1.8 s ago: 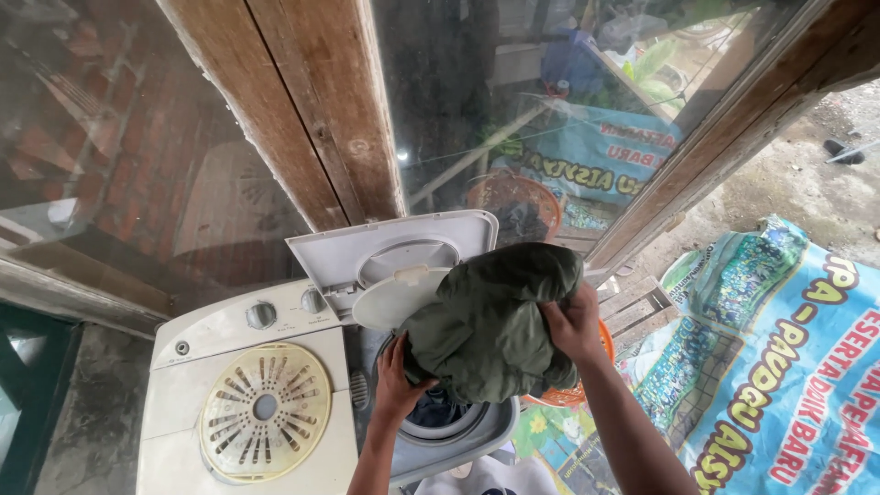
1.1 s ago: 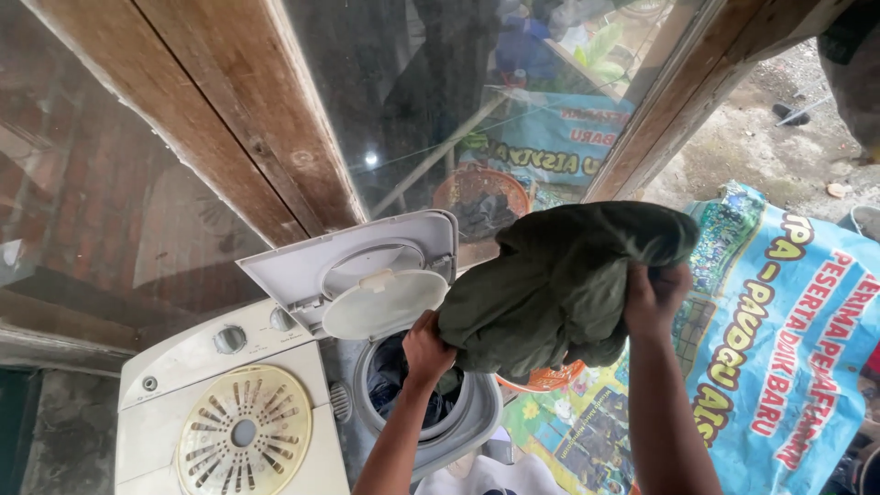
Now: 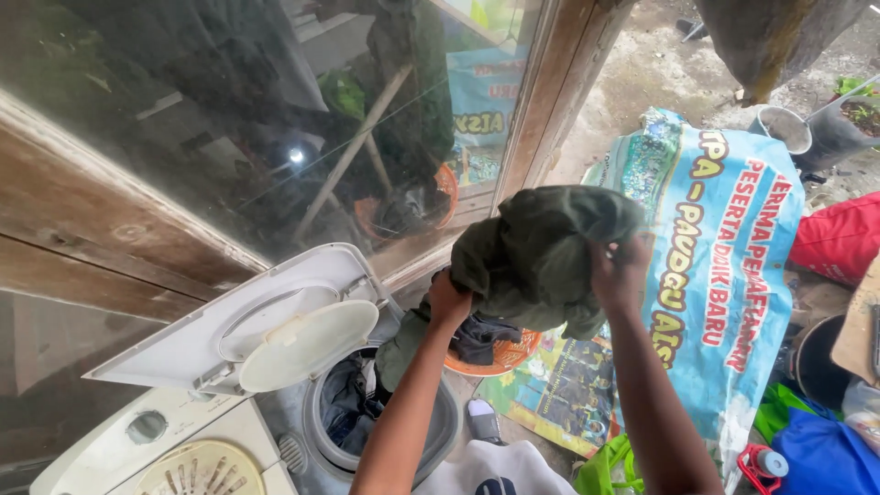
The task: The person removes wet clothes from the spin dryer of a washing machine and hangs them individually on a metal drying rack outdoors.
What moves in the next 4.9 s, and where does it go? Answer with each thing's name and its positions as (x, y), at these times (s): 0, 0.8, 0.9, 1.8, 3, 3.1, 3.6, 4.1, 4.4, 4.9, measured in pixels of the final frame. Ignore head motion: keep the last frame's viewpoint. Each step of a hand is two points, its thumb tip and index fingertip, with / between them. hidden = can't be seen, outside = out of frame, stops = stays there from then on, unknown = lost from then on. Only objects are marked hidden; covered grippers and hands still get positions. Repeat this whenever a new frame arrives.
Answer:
dark green garment: (539, 258) (468, 303) (471, 305) (479, 304) (473, 300) (473, 302) (473, 327) stops
left hand: (473, 277)/(460, 271) (423, 352)/(384, 337) (423, 359)/(391, 347) (480, 340)/(469, 326) (478, 333)/(466, 325) (473, 333)/(463, 321) (408, 363)/(411, 358) (367, 429)/(358, 421) (374, 448)/(366, 440) (376, 448)/(368, 442)
right hand: (594, 234)/(601, 223) (491, 296)/(503, 291) (490, 311)/(495, 308) (488, 326)/(498, 284) (481, 346)/(482, 319) (480, 347)/(479, 314) (470, 330)/(469, 301) (384, 405)/(371, 393) (404, 429)/(393, 416) (383, 433)/(399, 416)

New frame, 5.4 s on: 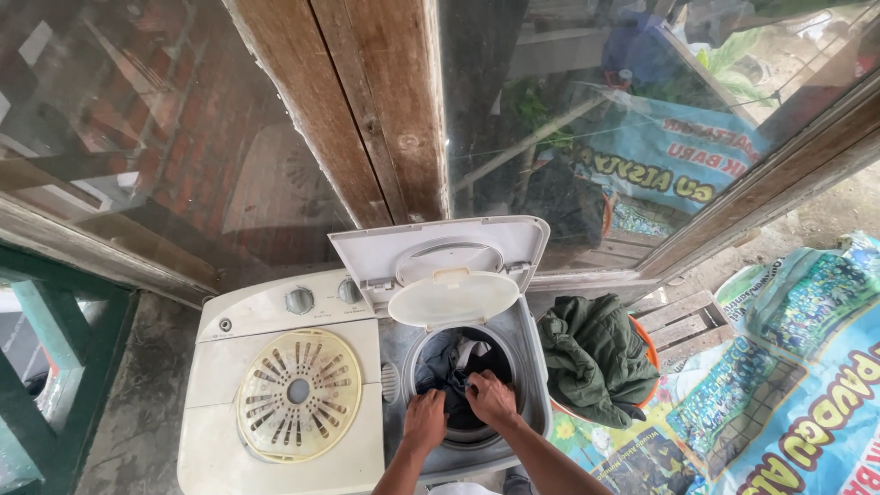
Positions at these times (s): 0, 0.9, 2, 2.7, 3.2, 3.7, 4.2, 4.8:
light blue jeans: (448, 367) (458, 372) (509, 347) (494, 349) (507, 343) (516, 329) (543, 320) (583, 302)
left hand: (447, 415)/(445, 400) (455, 419)/(445, 386) (468, 374)/(464, 377) (489, 335)/(474, 357) (525, 326)/(501, 351) (493, 376)/(465, 335) (471, 358)/(449, 323) (456, 412)/(466, 328)
right hand: (470, 388)/(469, 382) (485, 350)/(491, 359) (576, 313)/(577, 315) (497, 366)/(501, 338) (504, 355)/(516, 339) (545, 313)/(559, 324) (602, 284)/(617, 279) (670, 239)/(691, 228)

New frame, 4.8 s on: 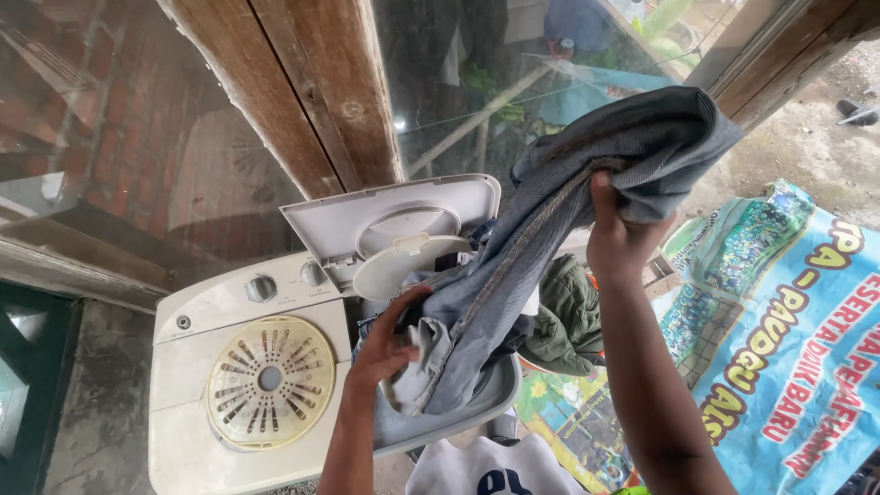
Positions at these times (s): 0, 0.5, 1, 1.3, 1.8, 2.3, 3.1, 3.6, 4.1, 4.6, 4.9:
light blue jeans: (529, 247) (491, 259) (391, 304) (365, 329) (423, 288) (505, 259) (666, 231) (678, 255) (570, 292) (558, 306) (561, 303)
left hand: (421, 366)/(425, 289) (371, 309)/(374, 300) (312, 303)/(316, 294) (311, 294)/(320, 290) (368, 252)/(375, 245) (513, 223)/(519, 211) (509, 285)/(492, 248) (515, 326)/(503, 301) (515, 317)/(507, 294) (514, 316)/(507, 293) (501, 315)/(501, 296)
right hand: (600, 179)/(617, 166) (588, 203)/(600, 188) (473, 290)/(488, 284) (417, 343)/(423, 334) (474, 311)/(502, 259) (493, 326)/(529, 249) (733, 243)/(766, 220) (743, 259)/(772, 244) (596, 302)/(597, 286) (565, 323)/(551, 313) (567, 333)/(557, 304)

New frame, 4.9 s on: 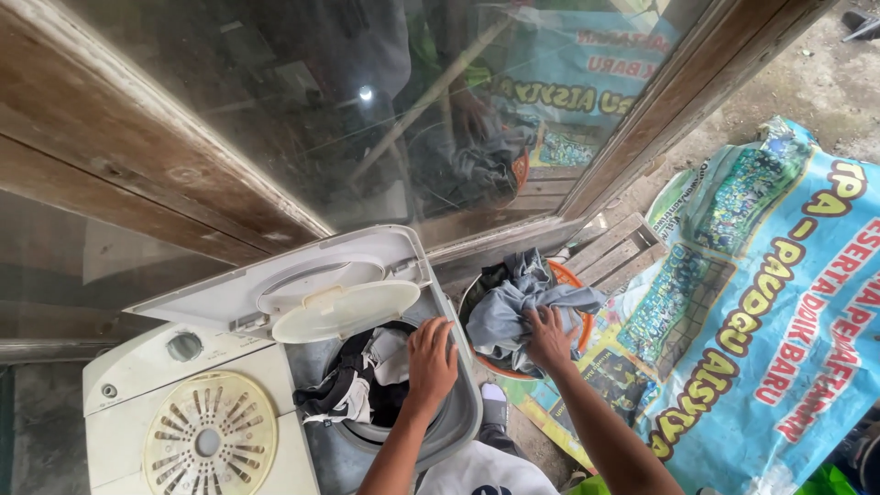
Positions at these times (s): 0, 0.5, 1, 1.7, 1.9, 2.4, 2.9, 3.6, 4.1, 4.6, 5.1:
black and white garment: (362, 378) (378, 374) (379, 374) (363, 378) (375, 378) (480, 327) (672, 307) (554, 303) (419, 314) (379, 374) (381, 371)
left hand: (454, 345)/(452, 324) (378, 377)/(360, 351) (350, 381)/(352, 375) (377, 383)/(369, 365) (401, 392)/(401, 375) (436, 385)/(382, 345) (453, 357)/(431, 321) (427, 360)/(408, 317) (412, 425)/(331, 340) (330, 405)/(292, 376) (392, 368)/(370, 349)
right hand: (534, 345)/(523, 314) (515, 334)/(517, 300) (464, 353)/(454, 329) (380, 433)/(403, 347) (376, 419)/(407, 342) (533, 326)/(553, 315) (749, 334)/(794, 325) (608, 305)/(624, 284) (460, 321)/(470, 288) (416, 376)/(425, 348) (453, 367)/(450, 356)

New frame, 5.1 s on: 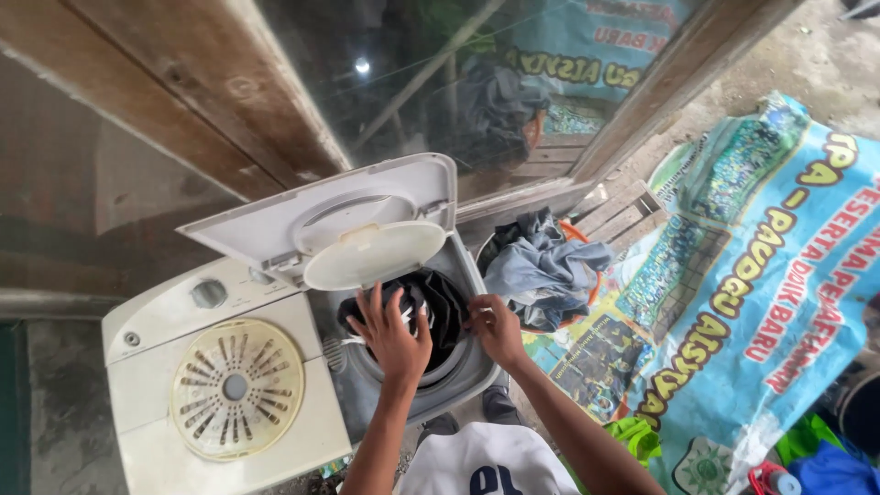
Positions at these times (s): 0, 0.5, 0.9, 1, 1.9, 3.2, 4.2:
dark green garment: hidden (515, 234) (515, 234) (515, 234) (515, 234) (501, 258) (635, 358)
light blue jeans: (545, 269) (545, 269) (545, 269) (545, 269) (545, 269) (559, 276) (625, 414)
orange laundry basket: (542, 276) (542, 276) (542, 276) (542, 276) (542, 276) (554, 283) (623, 427)
left hand: (422, 309)/(402, 291) (519, 259)/(514, 245) (498, 251)/(482, 249) (501, 251)/(484, 249) (517, 267)/(491, 241) (559, 266)/(549, 268) (668, 416)/(652, 413)
right hand: (477, 313)/(474, 302) (623, 312)/(629, 310) (603, 315)/(582, 326) (604, 311)/(581, 318) (625, 250)/(624, 257) (556, 263)/(547, 284) (657, 417)/(637, 410)

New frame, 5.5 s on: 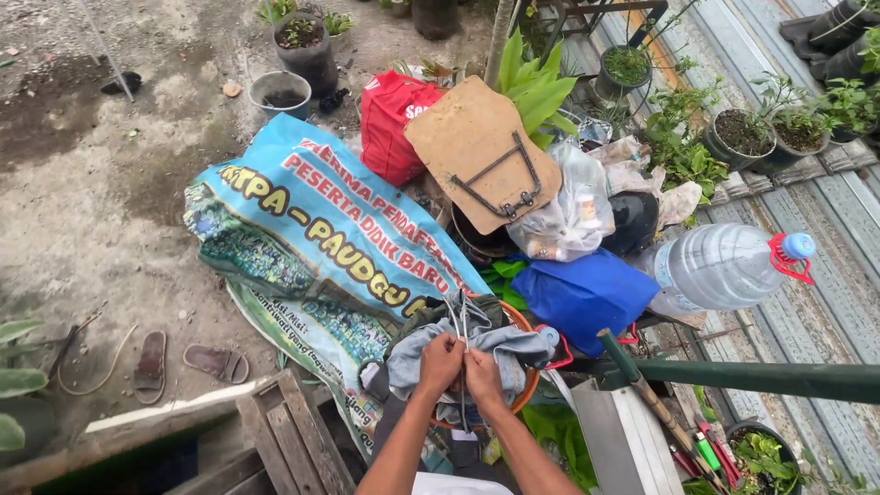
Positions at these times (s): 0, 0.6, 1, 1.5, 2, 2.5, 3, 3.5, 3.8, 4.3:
dark green garment: (433, 316) (307, 250) (202, 221) (110, 186) outside outside outside outside outside outside
light blue jeans: (465, 357) (355, 276) (257, 232) (168, 188) (60, 153) outside outside outside outside outside
orange laundry basket: (474, 367) (360, 287) (264, 239) (180, 191) (70, 155) outside outside outside outside outside
left hand: (461, 338)/(453, 355) (358, 259)/(352, 274) (253, 219)/(248, 232) (161, 182)/(154, 194) (55, 139)/(47, 153) outside outside outside outside outside
right hand: (467, 350)/(473, 370) (363, 270)/(363, 286) (267, 231)/(272, 243) (172, 187)/(176, 195) (60, 141)/(59, 156) outside outside outside outside outside

